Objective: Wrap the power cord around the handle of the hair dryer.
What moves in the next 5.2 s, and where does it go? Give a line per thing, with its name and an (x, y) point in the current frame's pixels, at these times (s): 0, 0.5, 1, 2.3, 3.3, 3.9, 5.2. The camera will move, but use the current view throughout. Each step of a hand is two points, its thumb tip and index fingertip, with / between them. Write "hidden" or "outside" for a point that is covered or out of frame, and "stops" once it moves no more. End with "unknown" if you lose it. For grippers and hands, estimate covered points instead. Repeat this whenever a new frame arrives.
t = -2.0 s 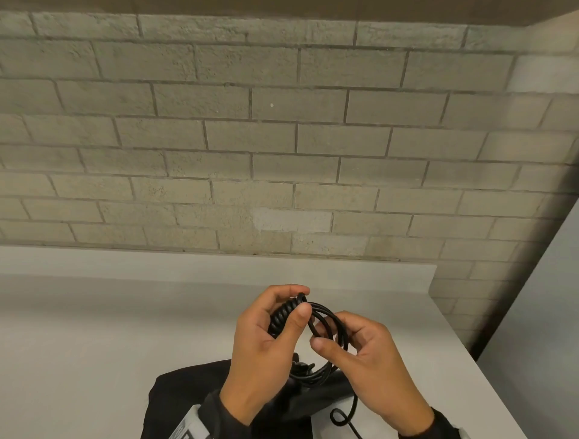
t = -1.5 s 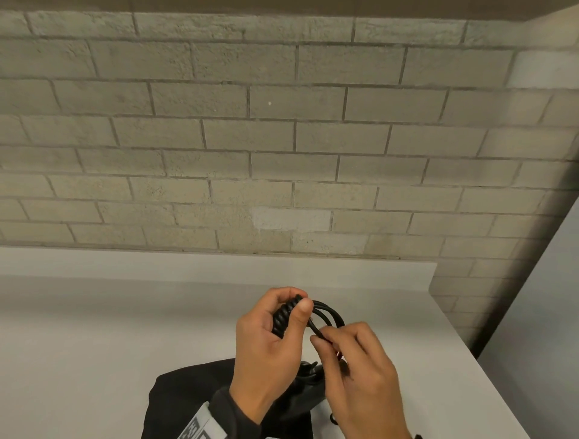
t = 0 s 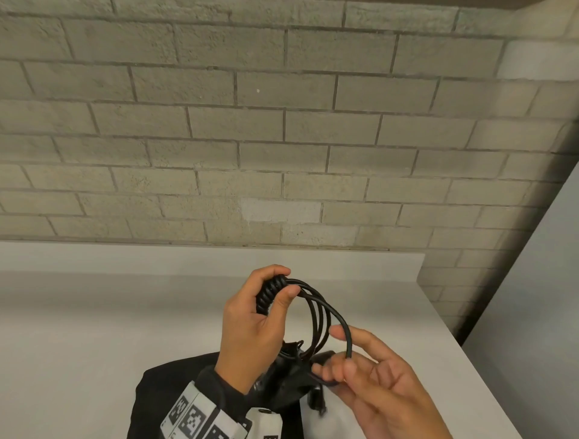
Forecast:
black hair dryer with power cord: (288, 373) (277, 367) (279, 371) (300, 388) (286, 386) (293, 381) (283, 375)
left hand: (294, 291)/(291, 274) (273, 283)/(270, 268) (287, 292)/(283, 274) (331, 334)/(317, 302) (287, 305)/(293, 301) (307, 321)/(303, 296) (297, 293)/(290, 277)
right hand: (346, 383)/(323, 337) (390, 385)/(360, 369) (481, 330)/(427, 317) (341, 292)/(331, 280) (288, 362)/(295, 340) (303, 333)/(299, 339) (319, 342)/(317, 339)

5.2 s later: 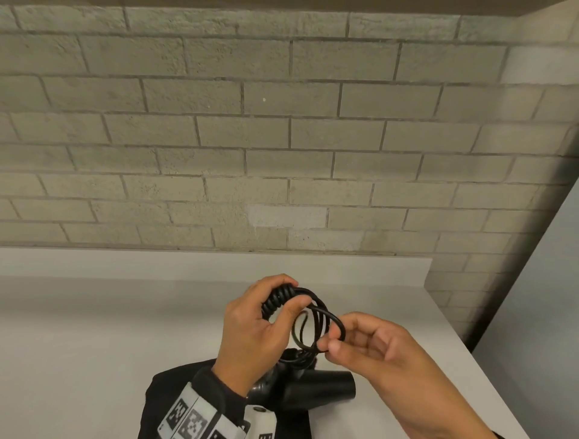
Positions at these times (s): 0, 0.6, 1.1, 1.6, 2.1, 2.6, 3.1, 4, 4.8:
black hair dryer with power cord: (291, 378) (285, 373) (285, 376) (295, 384) (306, 394) (298, 393) (291, 388) stops
left hand: (304, 297)/(298, 282) (286, 290)/(284, 278) (289, 294)/(287, 283) (308, 311)/(302, 296) (334, 342)/(317, 310) (311, 324)/(309, 314) (296, 312)/(295, 308) (293, 308)/(293, 302) (299, 305)/(294, 304)
right hand: (327, 346)/(325, 343) (367, 381)/(360, 376) (414, 353)/(378, 348) (335, 366)/(330, 356) (335, 305)/(320, 306) (316, 307)/(303, 311) (350, 391)/(353, 397) (322, 306)/(296, 309) (283, 368)/(294, 310)

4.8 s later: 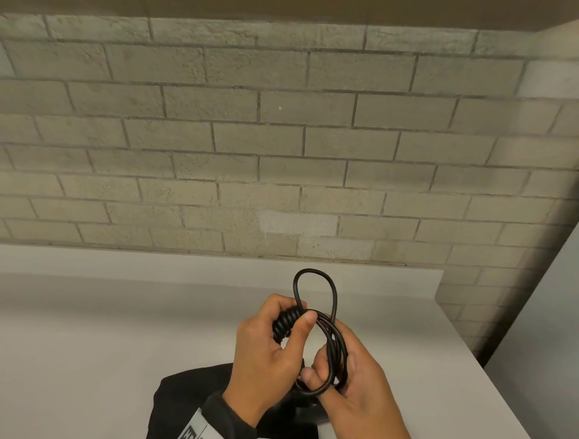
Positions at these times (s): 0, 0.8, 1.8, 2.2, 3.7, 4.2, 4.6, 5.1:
black hair dryer with power cord: (304, 396) (302, 387) (310, 397) (306, 397) (322, 413) (317, 411) (314, 406) (314, 401)
left hand: (315, 314)/(309, 313) (307, 310)/(301, 302) (325, 325)/(320, 303) (317, 326)/(316, 309) (341, 346)/(336, 331) (330, 342)/(334, 345) (321, 331)/(325, 329) (316, 322)/(322, 315)
right hand: (297, 378)/(311, 319) (394, 389)/(380, 388) (312, 395)/(338, 385) outside/(316, 420) (354, 302)/(343, 288) (335, 333)/(317, 321) (332, 353)/(318, 343) (330, 370)/(315, 348)

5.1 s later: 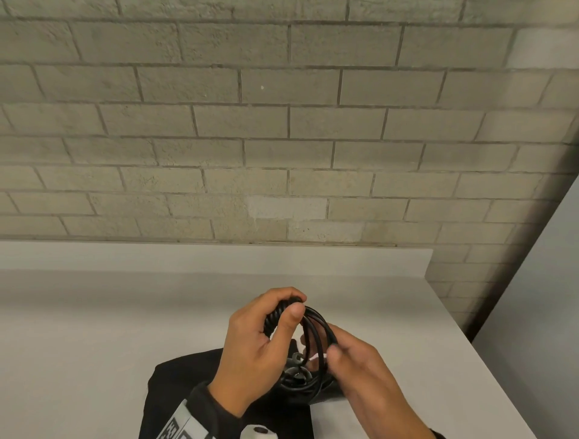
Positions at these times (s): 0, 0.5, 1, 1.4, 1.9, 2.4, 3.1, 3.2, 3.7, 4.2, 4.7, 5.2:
black hair dryer with power cord: (297, 380) (290, 379) (292, 385) (303, 383) (298, 380) (284, 374) (288, 380) (291, 382) (298, 393) (299, 400) stops
left hand: (297, 303)/(306, 296) (299, 309)/(303, 297) (300, 312)/(301, 300) (314, 317)/(316, 306) (313, 310)/(315, 297) (294, 288)/(293, 275) (311, 300)/(302, 283) (310, 302)/(306, 284) (324, 318)/(323, 298) (322, 336)/(326, 323) (326, 351)/(323, 332) (322, 343)/(323, 322)
right hand: (312, 350)/(298, 329) (288, 405)/(319, 317) (296, 389)/(320, 339) (308, 367)/(339, 348) (372, 355)/(374, 333) (420, 413)/(365, 351) (335, 416)/(307, 397) (319, 413)/(309, 396) (384, 293)/(371, 294) (346, 268)/(344, 279) (356, 286)/(350, 289) (304, 327)/(316, 284)

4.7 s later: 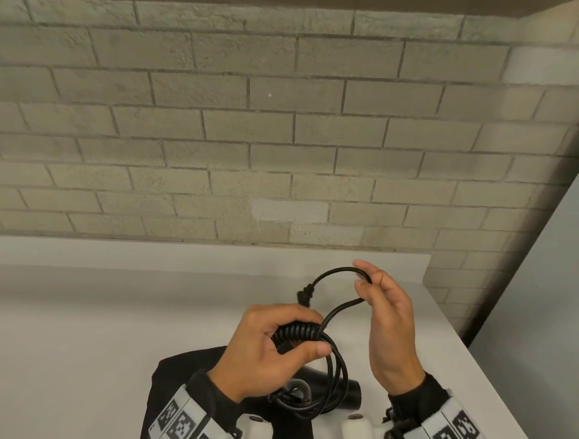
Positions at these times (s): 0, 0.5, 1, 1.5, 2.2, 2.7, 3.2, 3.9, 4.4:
black hair dryer with power cord: (299, 391) (298, 389) (298, 390) (293, 378) (293, 374) (290, 370) (288, 375) (288, 378) (283, 376)
left hand: (328, 342)/(325, 325) (324, 335)/(326, 316) (322, 337)/(326, 318) (312, 314)/(310, 297) (315, 308)/(305, 290) (307, 300)/(304, 271) (304, 297)/(304, 283) (311, 312)/(307, 284) (296, 303)/(294, 286)
right hand: (357, 283)/(351, 287) (306, 322)/(319, 282) (297, 334)/(291, 329) (324, 305)/(316, 304) (301, 373)/(295, 339) (396, 301)/(365, 279) (424, 236)/(381, 230) (381, 157)/(359, 162) (374, 248)/(374, 237)

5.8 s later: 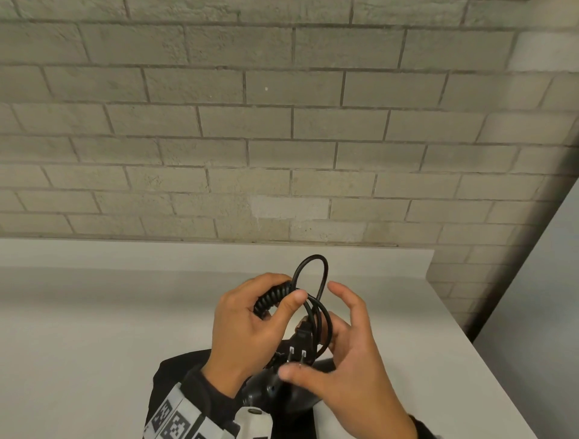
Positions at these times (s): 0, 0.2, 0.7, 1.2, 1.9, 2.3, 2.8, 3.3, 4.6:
black hair dryer with power cord: (286, 382) (288, 379) (290, 385) (293, 385) (294, 394) (295, 395) (297, 394) (298, 399) (294, 387)
left hand: (303, 295)/(299, 286) (306, 297)/(301, 290) (312, 303)/(313, 275) (311, 303)/(311, 292) (335, 329)/(325, 302) (324, 323)/(319, 303) (318, 322)/(318, 301) (324, 329)/(321, 306) (307, 302)/(311, 265)
right hand: (281, 376)/(320, 290) (294, 338)/(302, 323) (347, 287)/(340, 279) (375, 252)/(355, 246) (365, 187)/(352, 191) (379, 198)/(368, 204) (352, 289)/(343, 279) (326, 312)/(323, 294) (301, 348)/(311, 326)

